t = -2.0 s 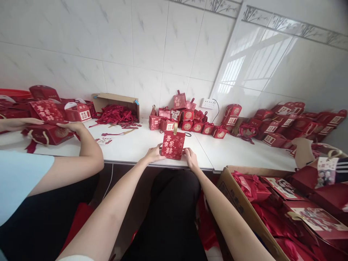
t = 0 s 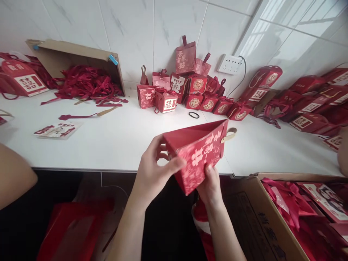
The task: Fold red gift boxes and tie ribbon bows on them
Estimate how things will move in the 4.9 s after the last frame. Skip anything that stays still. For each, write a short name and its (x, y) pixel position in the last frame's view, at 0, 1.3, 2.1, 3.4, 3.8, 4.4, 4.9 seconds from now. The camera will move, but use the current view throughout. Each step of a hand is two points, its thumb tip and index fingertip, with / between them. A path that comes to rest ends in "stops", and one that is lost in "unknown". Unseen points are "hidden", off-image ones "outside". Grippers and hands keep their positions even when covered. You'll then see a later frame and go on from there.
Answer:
red gift box with gold loop handle: (197, 154) (220, 179) (222, 183) (224, 181) (218, 174) (217, 175) (191, 231)
left hand: (187, 157)/(177, 136) (191, 204)/(191, 155) (198, 213)/(204, 166) (203, 212)/(208, 169) (200, 205)/(202, 166) (198, 207)/(200, 166) (173, 186)/(181, 177)
right hand: (209, 163)/(199, 155) (256, 199)/(249, 181) (299, 191)/(277, 153) (243, 110)/(236, 122) (246, 125)/(233, 123) (242, 132)/(228, 128) (205, 173)/(186, 171)

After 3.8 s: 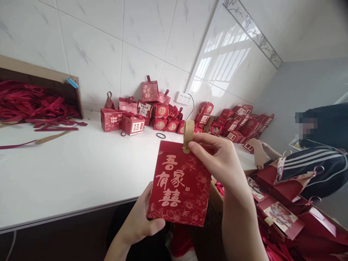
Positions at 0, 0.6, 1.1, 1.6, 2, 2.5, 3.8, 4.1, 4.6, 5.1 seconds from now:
red gift box with gold loop handle: (179, 184) (179, 185) (160, 246) (156, 247) (158, 245) (160, 239) (189, 177) (184, 194) (173, 184) (176, 185)
left hand: (169, 219)/(169, 183) (167, 222)/(168, 183) (142, 207)/(149, 194) (151, 205)/(156, 195) (153, 203)/(158, 195) (154, 204)/(161, 183) (175, 208)/(160, 172) (184, 219)/(156, 170) (165, 193)/(146, 164) (168, 196)/(149, 164)
right hand: (189, 143)/(183, 142) (188, 148)/(180, 146) (169, 185)/(153, 187) (168, 189)/(150, 188) (168, 186)/(152, 185) (168, 188)/(156, 183) (211, 168)/(208, 163) unknown

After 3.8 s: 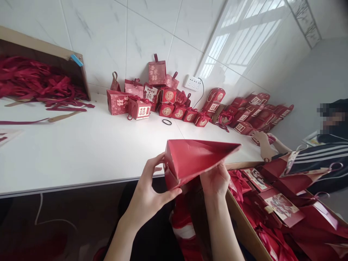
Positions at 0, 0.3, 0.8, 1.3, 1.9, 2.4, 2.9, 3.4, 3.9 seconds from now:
red gift box with gold loop handle: (195, 161) (189, 176) (179, 166) (181, 168) (193, 173) (192, 164) (192, 181) (217, 197) (251, 216)
left hand: (179, 188)/(166, 154) (188, 198)/(162, 152) (170, 174)/(151, 146) (173, 176)/(155, 146) (175, 184)/(166, 163) (180, 191)/(157, 159) (180, 186)/(172, 162) (199, 195)/(194, 181) (207, 208)/(204, 195)

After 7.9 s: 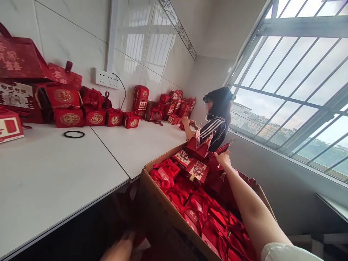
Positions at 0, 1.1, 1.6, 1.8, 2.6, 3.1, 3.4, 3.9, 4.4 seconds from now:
right hand: (214, 152)/(224, 152) (169, 164)/(175, 162) (0, 181)/(24, 180) outside outside/(10, 138) outside outside outside outside

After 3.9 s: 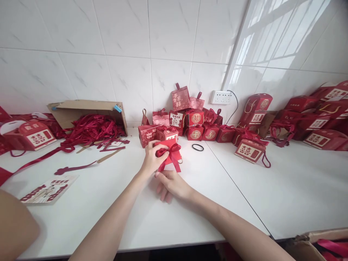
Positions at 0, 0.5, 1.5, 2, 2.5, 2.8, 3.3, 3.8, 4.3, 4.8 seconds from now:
right hand: (154, 173)/(155, 182) (153, 171)/(153, 182) (173, 165)/(176, 173) (180, 170)/(188, 175) (181, 154)/(179, 156) (178, 153)/(180, 151) (180, 146)/(185, 155) (183, 147)/(187, 154) (177, 158)/(179, 148) (170, 165)/(169, 168)

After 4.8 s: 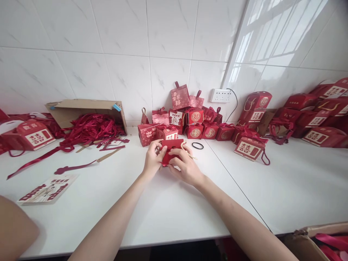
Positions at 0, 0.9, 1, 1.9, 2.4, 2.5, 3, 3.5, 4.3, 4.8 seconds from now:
red gift box with red ribbon bow: (173, 152) (174, 154) (173, 153) (174, 155) (177, 154) (179, 149) (182, 149) (179, 152) (177, 155) (175, 152)
left hand: (166, 146)/(162, 149) (169, 151)/(166, 148) (169, 151)/(166, 148) (167, 160)/(169, 146) (167, 155)/(165, 142) (167, 149)/(164, 146) (177, 159)/(171, 160) (168, 150)/(166, 145) (169, 150)/(163, 157) (167, 147)/(161, 155)
right hand: (170, 163)/(169, 165) (165, 174)/(169, 180) (165, 176)/(168, 181) (180, 149)/(185, 146) (184, 147)/(184, 144) (187, 146)/(188, 143) (189, 144)/(189, 142) (185, 148)/(185, 143) (183, 149)/(191, 147) (185, 148)/(191, 153)

